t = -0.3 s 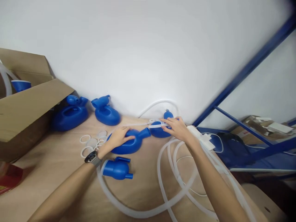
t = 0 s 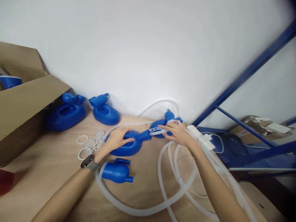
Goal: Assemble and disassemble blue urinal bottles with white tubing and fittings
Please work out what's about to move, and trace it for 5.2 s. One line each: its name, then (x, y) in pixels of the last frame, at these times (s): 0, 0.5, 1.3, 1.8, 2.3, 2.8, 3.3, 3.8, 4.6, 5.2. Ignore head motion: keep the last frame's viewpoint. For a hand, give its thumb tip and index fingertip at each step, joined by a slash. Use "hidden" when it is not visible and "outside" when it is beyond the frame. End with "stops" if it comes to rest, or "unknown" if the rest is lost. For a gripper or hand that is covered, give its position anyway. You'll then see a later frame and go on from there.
white corrugated tube with cap fitting: (136, 212) outside (110, 216) stops
white plastic ring: (84, 154) (84, 154) (81, 151) (146, 145) (150, 132) (149, 136) (149, 136) hidden hidden (149, 137)
left hand: (134, 139)/(131, 132) (126, 141)/(126, 137) (84, 154)/(85, 142) (142, 155)/(148, 138) (133, 133)/(129, 133) (133, 133)/(129, 134) stops
right hand: (163, 132)/(158, 126) (161, 129)/(160, 124) (153, 145)/(154, 133) (144, 145)/(140, 134) (148, 127)/(146, 128) (147, 132)/(140, 128) (149, 133)/(144, 122) (142, 150)/(131, 135) (141, 143)/(136, 144) (153, 129)/(149, 129)

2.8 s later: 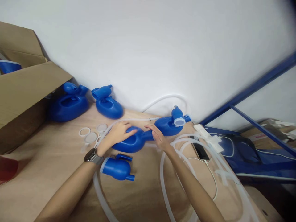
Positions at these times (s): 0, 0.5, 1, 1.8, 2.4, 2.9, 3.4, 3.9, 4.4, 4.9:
white corrugated tube with cap fitting: (105, 208) (105, 208) (105, 208) (105, 208) (105, 208) (90, 195) (95, 193) stops
right hand: (152, 130)/(144, 125) (154, 132)/(149, 119) (146, 149)/(134, 133) (145, 141)/(139, 142) (159, 127)/(154, 126) (170, 145)/(169, 133) (155, 141)/(151, 127) (148, 144)/(151, 126) (150, 143)/(150, 129) (149, 143)/(149, 130)

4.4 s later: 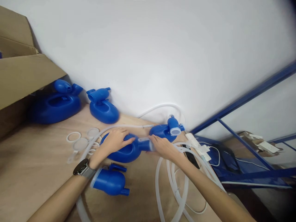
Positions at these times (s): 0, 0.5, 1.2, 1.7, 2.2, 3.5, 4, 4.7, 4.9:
white corrugated tube with cap fitting: (83, 212) (84, 215) (84, 206) (84, 157) (75, 213) (83, 221) (82, 221) (81, 214) (81, 213)
right hand: (146, 152)/(147, 137) (146, 151)/(146, 138) (146, 132)/(138, 133) (147, 129)/(141, 132) (144, 138)/(136, 133) (140, 143)/(140, 144) (142, 145)/(141, 144) (154, 141)/(152, 139) (149, 140)/(149, 139)

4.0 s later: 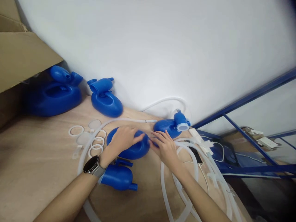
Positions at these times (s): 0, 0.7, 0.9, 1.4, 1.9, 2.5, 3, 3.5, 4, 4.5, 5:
blue urinal funnel cup with white rim: (117, 177) (117, 177) (117, 177) (117, 177) (117, 177) (117, 175) (172, 148) (195, 136) (197, 137) (196, 137) (188, 136)
blue urinal bottle: (129, 144) (130, 144) (130, 144) (132, 145) (136, 147) stops
white corrugated tube with cap fitting: (92, 213) (90, 208) (90, 206) (93, 214) outside outside outside (62, 156) (57, 156) (50, 159) (43, 169)
left hand: (143, 134)/(135, 134) (142, 134)/(135, 133) (141, 133)/(134, 133) (141, 131)/(134, 132) (142, 118)/(136, 119) (138, 117)/(134, 114) (122, 117)/(119, 107) (133, 135)/(121, 134) (135, 137)/(126, 133) (134, 138)/(135, 128) (148, 152)/(152, 138)
right hand: (149, 140)/(148, 138) (162, 136)/(159, 133) (157, 135)/(156, 133) (158, 137)/(157, 135) (162, 137)/(160, 131) (122, 204)/(123, 164) (192, 180)/(170, 144) (210, 143)/(203, 124) (210, 144)/(204, 127) (207, 146)/(201, 126) (199, 145)/(199, 127)

